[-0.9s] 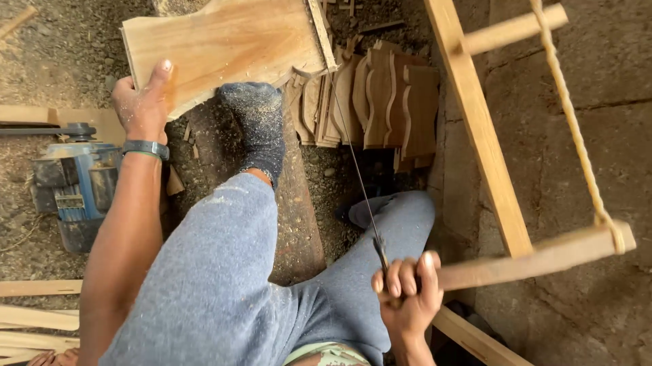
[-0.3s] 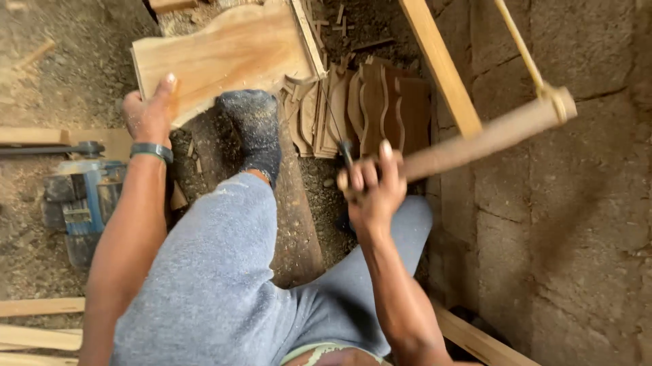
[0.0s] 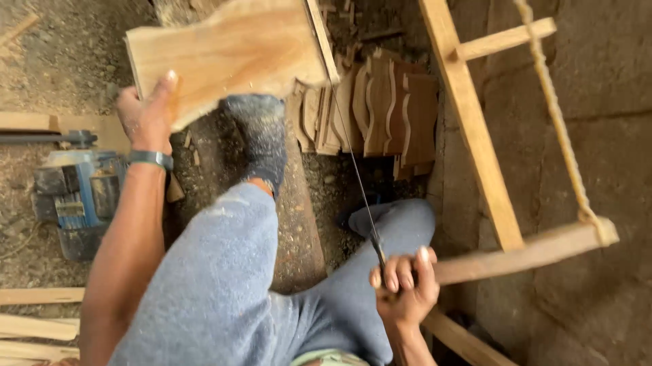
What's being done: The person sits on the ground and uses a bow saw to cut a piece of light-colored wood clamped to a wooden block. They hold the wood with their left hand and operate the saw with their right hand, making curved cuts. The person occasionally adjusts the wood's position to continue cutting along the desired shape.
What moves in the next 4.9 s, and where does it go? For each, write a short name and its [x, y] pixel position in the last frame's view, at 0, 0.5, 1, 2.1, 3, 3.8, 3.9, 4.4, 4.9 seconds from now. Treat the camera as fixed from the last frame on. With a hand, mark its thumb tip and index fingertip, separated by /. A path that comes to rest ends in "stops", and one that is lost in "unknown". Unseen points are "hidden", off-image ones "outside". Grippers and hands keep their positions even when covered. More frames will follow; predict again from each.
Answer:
wooden bow saw: [485, 168] [466, 120] [452, 69] [453, 46] [489, 111] [492, 140] [506, 177] [479, 84] [454, 57]
left hand: [173, 67]/[155, 87] [170, 76]/[159, 85] [173, 67]/[158, 85] [177, 71]/[160, 88] [172, 74]/[168, 80] [168, 73]/[167, 85] [169, 68]/[135, 101] [170, 72]/[156, 92] [177, 69]/[169, 83]
right hand: [426, 252]/[418, 269] [396, 178]/[395, 205] [384, 122]/[382, 149] [381, 104]/[381, 132] [411, 175]/[404, 204] [416, 207]/[415, 241] [435, 259]/[429, 280] [399, 143]/[395, 173] [390, 111]/[386, 132]

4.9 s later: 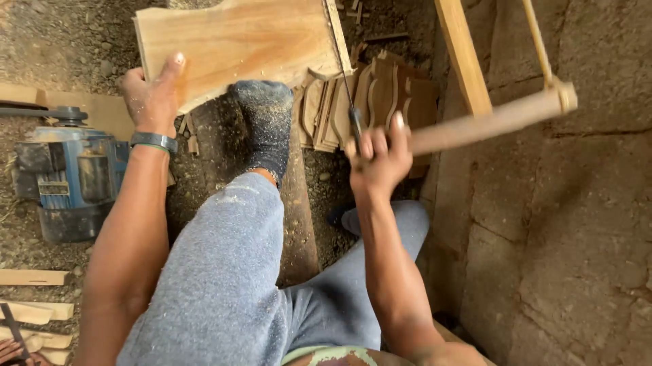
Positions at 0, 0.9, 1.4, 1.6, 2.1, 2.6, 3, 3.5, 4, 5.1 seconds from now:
wooden bow saw: [466, 69] [503, 149] [504, 155] [508, 168] [519, 138] [483, 78] [498, 80] [475, 91] [501, 136] [503, 143]
left hand: [181, 55]/[170, 68] [177, 54]/[172, 70] [168, 57]/[164, 73] [172, 57]/[155, 77] [173, 56]/[159, 79] [173, 50]/[157, 73] [173, 57]/[169, 70] [181, 51]/[164, 70] [178, 51]/[168, 70] [181, 54]/[174, 71]
right hand: [397, 117]/[391, 138] [427, 217]/[421, 248] [427, 219]/[423, 255] [435, 241]/[430, 266] [430, 191]/[424, 224] [404, 117]/[399, 142] [406, 128]/[401, 153] [407, 145]/[401, 173] [430, 214]/[417, 238] [427, 211]/[423, 239]

